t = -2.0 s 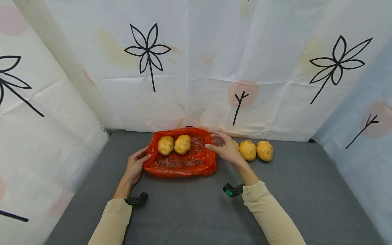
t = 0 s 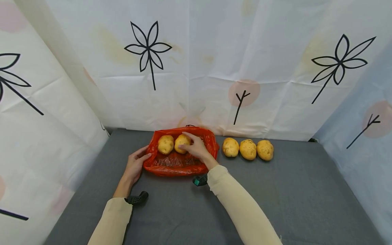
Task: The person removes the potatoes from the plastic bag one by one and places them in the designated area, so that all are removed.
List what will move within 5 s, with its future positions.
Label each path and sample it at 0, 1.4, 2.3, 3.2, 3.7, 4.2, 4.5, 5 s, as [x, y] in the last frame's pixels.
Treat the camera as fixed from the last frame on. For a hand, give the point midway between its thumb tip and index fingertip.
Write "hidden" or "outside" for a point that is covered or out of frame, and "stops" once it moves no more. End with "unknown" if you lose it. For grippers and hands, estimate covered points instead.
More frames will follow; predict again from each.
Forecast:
yellow potato: [183, 144] [185, 144] [188, 143] [198, 143] [206, 144] [214, 145] [220, 146] [229, 147]
right hand: [179, 139] [180, 141] [184, 141] [196, 142] [204, 144] [213, 146] [219, 146] [228, 148]

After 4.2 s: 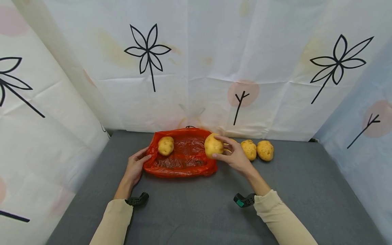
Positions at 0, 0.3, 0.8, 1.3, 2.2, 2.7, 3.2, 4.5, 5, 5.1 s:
yellow potato: [214, 146] [220, 147] [229, 148] [240, 148] [261, 148] [274, 147] [284, 147] [282, 152] stops
right hand: [212, 146] [219, 147] [228, 148] [240, 148] [262, 145] [276, 143] [285, 143] [283, 147] stops

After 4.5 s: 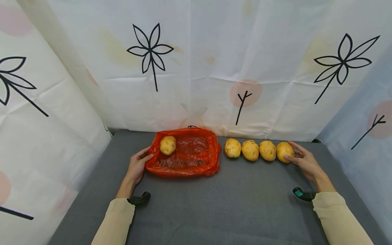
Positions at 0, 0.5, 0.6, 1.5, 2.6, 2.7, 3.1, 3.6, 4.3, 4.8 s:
right hand: [286, 147] [287, 147] [288, 147] [293, 142] [271, 132] [268, 132] [259, 131] [245, 134] [219, 137] [203, 140]

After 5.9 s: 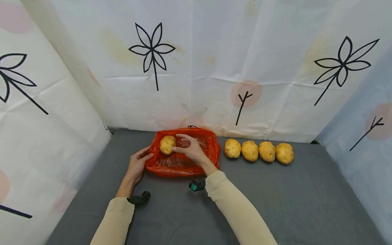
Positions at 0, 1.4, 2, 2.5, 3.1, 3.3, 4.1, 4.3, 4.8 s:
yellow potato: [168, 145] [168, 145] [168, 146] [171, 145] [175, 143] [177, 142] [191, 140] [195, 139] [203, 139]
right hand: [173, 142] [164, 141] [163, 143] [166, 143] [172, 141] [174, 140] [189, 139] [194, 138] [203, 138]

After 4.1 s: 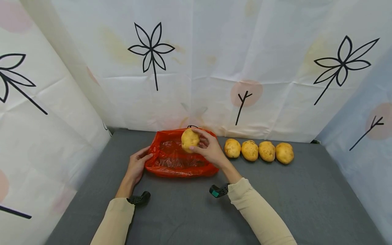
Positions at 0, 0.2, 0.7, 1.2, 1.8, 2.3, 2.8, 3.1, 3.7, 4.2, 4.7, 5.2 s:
yellow potato: [190, 140] [194, 139] [203, 139] [213, 139] [232, 139] [248, 140] [263, 141] [274, 141] [290, 143] [302, 148] [307, 153] [302, 156]
right hand: [189, 138] [194, 138] [203, 138] [214, 138] [234, 138] [250, 137] [266, 138] [277, 138] [293, 140] [307, 143] [308, 147] [304, 148]

